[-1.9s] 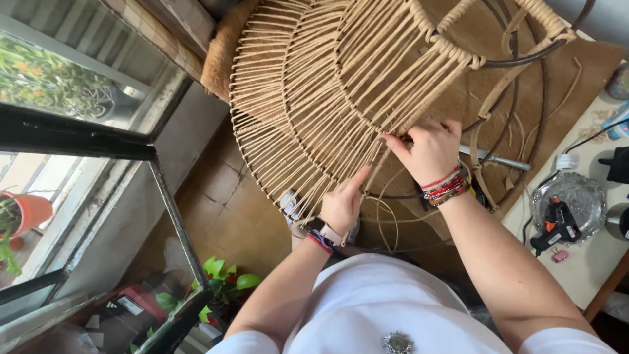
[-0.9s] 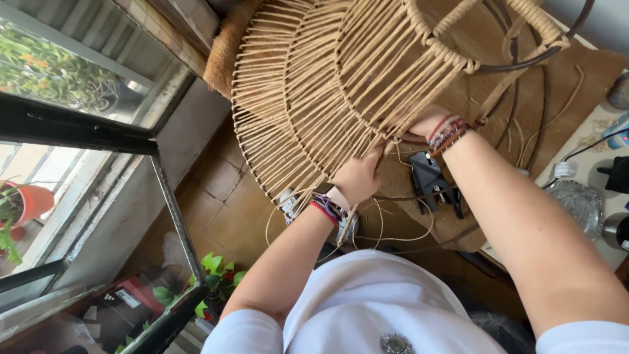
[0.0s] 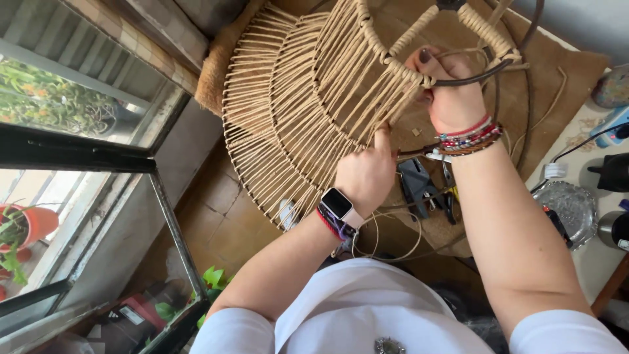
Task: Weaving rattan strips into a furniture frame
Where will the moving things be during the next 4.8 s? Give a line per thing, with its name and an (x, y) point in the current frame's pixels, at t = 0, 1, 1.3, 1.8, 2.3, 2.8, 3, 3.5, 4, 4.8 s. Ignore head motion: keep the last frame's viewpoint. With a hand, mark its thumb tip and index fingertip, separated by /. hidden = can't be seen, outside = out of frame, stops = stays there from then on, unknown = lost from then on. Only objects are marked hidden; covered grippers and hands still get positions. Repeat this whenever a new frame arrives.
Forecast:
long thin rattan strip: (403, 110) (389, 191) (368, 223) (373, 237) (372, 223) (335, 241) (337, 240) (343, 243) (336, 236) (375, 208)
left hand: (384, 147)/(381, 126) (355, 233)/(348, 239) (343, 257)/(339, 259) (344, 230)/(340, 231) (332, 219)/(329, 218) (328, 219)/(340, 232) (328, 210)/(333, 219) (344, 232)/(331, 252) (340, 222)/(336, 255) (332, 233)/(316, 230)
right hand: (420, 50)/(410, 72) (404, 134)/(403, 131) (383, 171)/(365, 165) (342, 257)/(344, 252) (426, 183)/(403, 192) (327, 271)/(334, 282) (338, 276)/(341, 284) (337, 288)/(337, 280) (337, 293)/(337, 307) (376, 242)/(351, 236)

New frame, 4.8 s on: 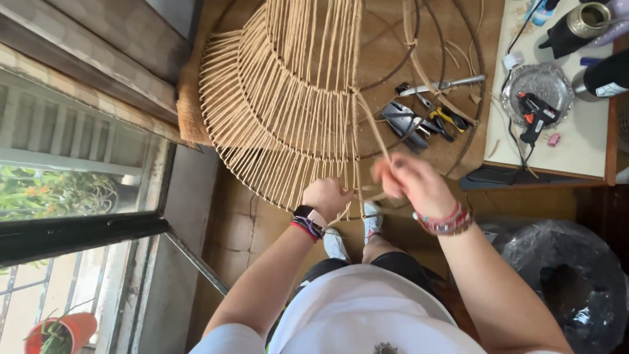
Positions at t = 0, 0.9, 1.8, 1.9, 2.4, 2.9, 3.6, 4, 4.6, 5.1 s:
long thin rattan strip: (381, 148) (395, 214) (356, 186) (358, 183) (358, 172) (362, 173) (357, 132) (359, 154) (374, 215) (368, 222)
left hand: (356, 195)/(340, 201) (359, 198)/(343, 190) (346, 195)/(342, 179) (350, 203)/(353, 185) (357, 195)/(355, 177) (358, 192)/(358, 181) (363, 159)/(350, 145) (357, 171)/(361, 185) (377, 221)/(383, 220) (368, 220)/(371, 222)
right hand: (395, 165)/(372, 172) (397, 183)/(377, 184) (350, 166)/(360, 160) (351, 162)/(362, 159) (354, 161)/(371, 160) (358, 167)/(351, 167) (347, 123)/(350, 123) (372, 133)/(370, 140) (405, 257)/(405, 260) (392, 259)/(390, 266)

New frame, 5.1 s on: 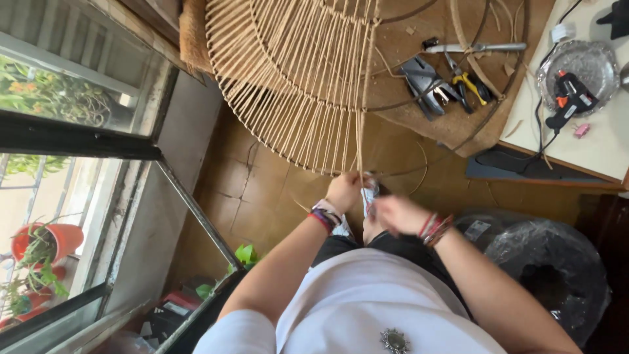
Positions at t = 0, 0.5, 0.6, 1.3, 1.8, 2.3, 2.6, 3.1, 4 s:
long thin rattan strip: (362, 177) (366, 159) (366, 170) (372, 160) (374, 161) (388, 155) (353, 201) (358, 177) (358, 158)
left hand: (362, 176)/(365, 180) (353, 183)/(358, 180) (366, 186)/(377, 180) (370, 188)/(361, 187) (366, 188)/(349, 178) (366, 192)/(353, 185) (355, 185)/(352, 186) (354, 183)/(355, 183) (361, 158)/(359, 147)
right hand: (378, 216)/(374, 224) (385, 170)/(376, 184) (383, 215)/(380, 226) (377, 157)/(365, 158) (378, 147)/(370, 148) (379, 162)/(364, 143) (375, 211)/(370, 212) (372, 171)/(363, 173) (359, 168)/(358, 165)

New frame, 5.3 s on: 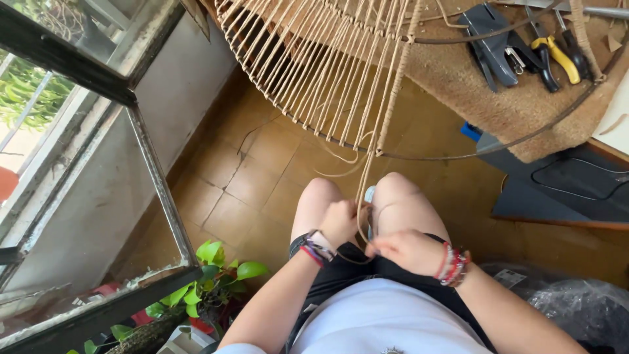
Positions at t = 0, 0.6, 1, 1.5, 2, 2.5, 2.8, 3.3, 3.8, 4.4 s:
long thin rattan strip: (362, 202) (365, 193) (360, 198) (356, 188) (365, 213) (365, 172) (376, 132) (401, 62) (425, 19) (412, 99)
left hand: (376, 206)/(361, 213) (376, 219)/(364, 228) (365, 217)/(367, 236) (367, 217)/(348, 219) (361, 205)/(346, 211) (367, 121)/(366, 139) (362, 98)/(365, 109) (401, 86)/(408, 75) (435, 10)/(419, 13) (402, 141)/(394, 158)
right hand: (376, 249)/(370, 255) (387, 226)/(376, 201) (390, 237)/(376, 215) (410, 197)/(394, 172) (400, 195)/(408, 235) (430, 127)/(417, 127) (372, 106)/(384, 110) outside (434, 5)/(422, 8) (455, 55)/(407, 77)

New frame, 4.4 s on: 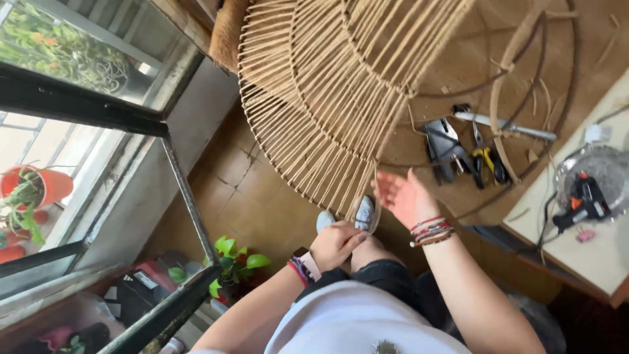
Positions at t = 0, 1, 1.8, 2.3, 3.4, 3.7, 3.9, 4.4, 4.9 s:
long thin rattan strip: (376, 202) (381, 206) (371, 209) (363, 221) (366, 177) (380, 150) (393, 121) (416, 85) (418, 88)
left hand: (364, 235)/(359, 240) (354, 224)/(348, 223) (341, 214)/(350, 223) (352, 220)/(356, 224) (363, 199)/(361, 190) (369, 216)/(364, 197) (388, 154)/(384, 138) (424, 77)/(399, 77) (419, 90)/(414, 85)
right hand: (413, 166)/(379, 173) (359, 236)/(357, 229) (363, 248)/(359, 243) (383, 239)/(371, 234) (360, 148)/(350, 153) (395, 96)/(383, 99) (392, 82)/(381, 82) (379, 78)/(371, 73) (397, 65)/(395, 54)

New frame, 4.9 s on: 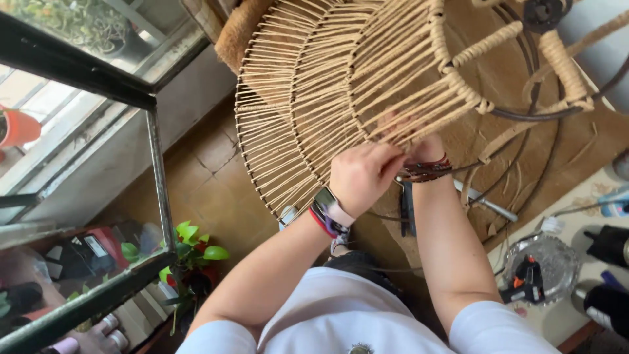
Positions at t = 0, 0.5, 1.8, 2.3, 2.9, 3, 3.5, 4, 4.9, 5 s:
long thin rattan strip: (405, 149) (382, 213) (330, 231) (316, 258) (333, 278) (337, 280) (347, 254) hidden hidden hidden
silver knife: (486, 203) (486, 203) (486, 203) (486, 203) (486, 203) (486, 203) (486, 203) (470, 191) (472, 219) (465, 216)
left hand: (403, 161)/(399, 155) (349, 245)/(341, 246) (333, 228)/(343, 239) (332, 222)/(335, 237) (321, 213)/(326, 218) (329, 215)/(330, 219) (364, 274)/(360, 272) (432, 263)/(453, 249) (464, 233)/(444, 239) (443, 234)/(432, 233)
right hand: (394, 116)/(395, 105) (402, 172)/(377, 184) (334, 279)/(332, 288) (344, 275)/(339, 278) (370, 274)/(368, 268) (372, 254)/(373, 241) (430, 256)/(439, 248) (475, 202)/(478, 198) (425, 238)/(445, 221) (413, 236)/(443, 203)

